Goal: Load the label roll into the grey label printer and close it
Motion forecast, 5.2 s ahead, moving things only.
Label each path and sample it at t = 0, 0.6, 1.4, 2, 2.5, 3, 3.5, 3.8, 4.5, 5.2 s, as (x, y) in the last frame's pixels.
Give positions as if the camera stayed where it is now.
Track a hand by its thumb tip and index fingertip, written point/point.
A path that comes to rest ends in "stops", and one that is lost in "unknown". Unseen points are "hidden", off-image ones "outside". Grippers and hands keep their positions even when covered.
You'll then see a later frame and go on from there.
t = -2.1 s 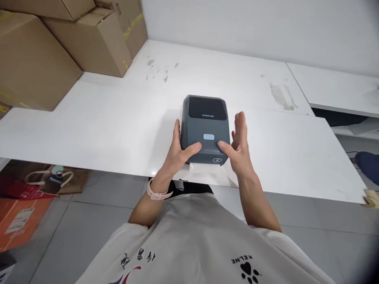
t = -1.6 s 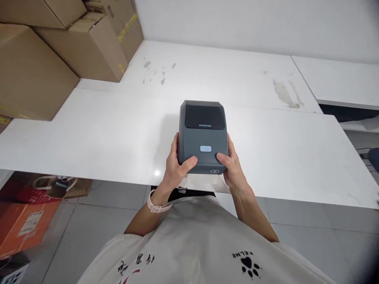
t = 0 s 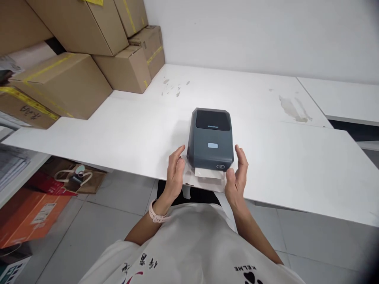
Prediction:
grey label printer: (211, 140) (210, 138) (210, 113) (208, 110) (209, 114) (209, 114) (206, 114) (207, 115) (211, 138) (211, 138)
white label roll: (208, 132) (208, 132) (208, 132) (220, 129) (257, 137) (232, 125) (206, 132) (208, 134) stops
left hand: (181, 158)/(185, 147) (187, 160)/(186, 142) (197, 135)/(193, 117) (193, 136)/(189, 114) (192, 136)/(192, 115) (193, 136)/(192, 115) (192, 137)/(192, 116) (192, 138)/(192, 117) (203, 144)/(190, 126) (192, 166)/(191, 176)
right hand: (228, 168)/(240, 148) (234, 169)/(238, 149) (214, 93)/(223, 67) (218, 141)/(207, 113) (245, 145)/(254, 126) (221, 139)/(220, 117) (202, 138)/(199, 127) (264, 46)/(270, 26) (224, 150)/(238, 130) (226, 152)/(231, 133)

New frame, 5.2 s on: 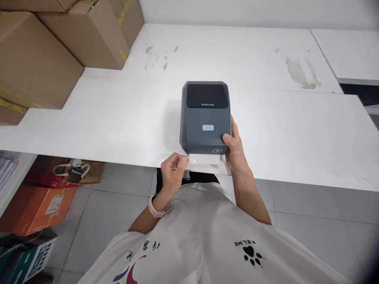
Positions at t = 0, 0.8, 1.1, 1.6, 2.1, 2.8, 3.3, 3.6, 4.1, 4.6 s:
grey label printer: (206, 118) (207, 115) (207, 119) (209, 103) (205, 86) (204, 84) (204, 86) (204, 86) (202, 84) (200, 85)
white label roll: (203, 114) (203, 114) (203, 114) (203, 114) (203, 114) (212, 106) (260, 109) (242, 109) (205, 108) (203, 113)
left hand: (185, 152)/(186, 163) (188, 147)/(179, 126) (184, 147)/(178, 127) (169, 94)/(177, 74) (189, 117)/(181, 92) (186, 117)/(184, 100) stops
right hand: (223, 135)/(228, 110) (201, 144)/(203, 133) (225, 152)/(237, 132) (242, 118)/(256, 85) unknown

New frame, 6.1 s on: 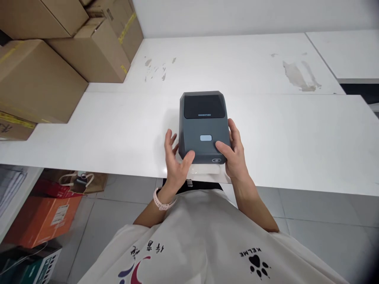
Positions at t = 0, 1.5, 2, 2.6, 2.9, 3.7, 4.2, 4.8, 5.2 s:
grey label printer: (204, 129) (201, 122) (199, 98) (200, 96) (199, 98) (200, 97) (199, 97) (199, 99) (203, 131)
white label roll: (200, 123) (200, 123) (200, 123) (210, 121) (256, 118) (253, 114) (199, 124) (200, 123) hidden
left hand: (190, 154)/(176, 137) (168, 124)/(173, 107) (184, 122)/(179, 110) (183, 130)/(182, 111) (183, 130)/(182, 111) (183, 130)/(182, 111) (183, 130)/(182, 112) (185, 129)/(181, 112) (170, 109)/(173, 101)
right hand: (215, 142)/(228, 119) (233, 134)/(263, 78) (211, 34)/outside (210, 137)/(196, 107) (246, 134)/(244, 107) (226, 128)/(226, 109) (196, 133)/(194, 116) outside (227, 129)/(214, 118)

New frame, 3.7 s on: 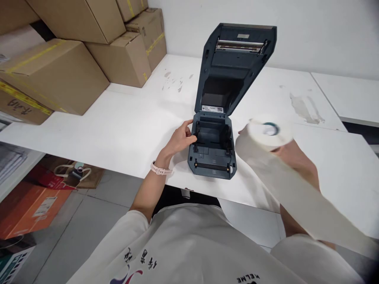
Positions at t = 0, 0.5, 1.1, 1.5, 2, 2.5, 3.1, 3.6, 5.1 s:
grey label printer: (215, 112) (214, 112) (216, 114) (218, 143) (217, 145) (216, 148) (216, 145) (216, 145) (215, 114)
white label roll: (266, 136) (210, 137) (211, 136) hidden hidden hidden hidden hidden (276, 138)
left hand: (194, 139)/(195, 122) (195, 139)/(195, 122) (196, 139)/(195, 122) (189, 119)/(191, 112) (212, 150)/(198, 124) (212, 182)/(205, 194) (205, 171)/(192, 145) (199, 174)/(190, 148) (194, 140)/(195, 128)
right hand: (238, 145)/(240, 127) (207, 144)/(206, 128) (287, 29)/(256, 34) (244, 146)/(229, 133) (230, 161)/(240, 135) (230, 161)/(239, 141) (210, 167)/(213, 152) (236, 180)/(243, 157) (260, 154)/(262, 120)

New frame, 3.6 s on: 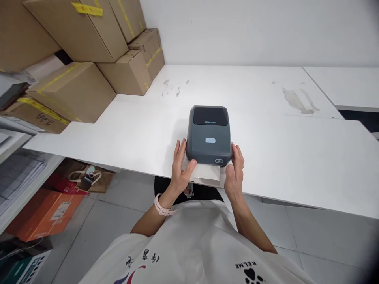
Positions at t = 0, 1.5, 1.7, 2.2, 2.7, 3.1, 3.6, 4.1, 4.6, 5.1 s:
grey label printer: (209, 136) (208, 111) (209, 110) (209, 109) (208, 109) (207, 110) (210, 126) (209, 134) stops
white label roll: hidden (259, 124) (259, 134) (231, 132) (205, 129) (207, 129) hidden hidden hidden hidden
left hand: (195, 161)/(187, 140) (192, 135)/(192, 125) (191, 136)/(192, 126) (192, 135)/(192, 125) (192, 135)/(192, 125) (191, 136)/(192, 125) (181, 119)/(180, 112) (199, 135)/(191, 123) (189, 140)/(183, 134) (206, 168)/(197, 184)
right hand: (229, 165)/(234, 145) (246, 139)/(246, 111) (250, 142)/(256, 125) unknown

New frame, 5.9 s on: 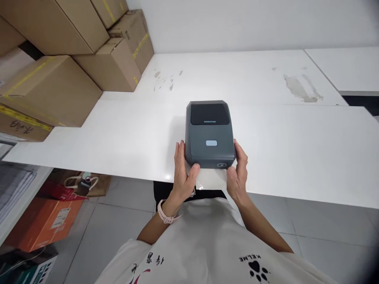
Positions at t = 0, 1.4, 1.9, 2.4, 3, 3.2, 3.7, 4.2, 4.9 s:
grey label printer: (210, 135) (207, 103) (207, 106) (206, 106) (204, 106) (205, 107) (209, 120) (211, 136) (209, 135)
white label roll: hidden (205, 128) (228, 121) (255, 113) (204, 127) (206, 129) (206, 129) hidden hidden
left hand: (196, 165)/(183, 143) (188, 135)/(188, 117) (189, 135)/(187, 117) (189, 135)/(187, 116) (189, 135)/(188, 116) (189, 135)/(189, 117) (183, 123)/(185, 118) (228, 116)/(224, 96) (182, 158)/(184, 156)
right hand: (230, 168)/(238, 144) (202, 139)/(193, 112) unknown

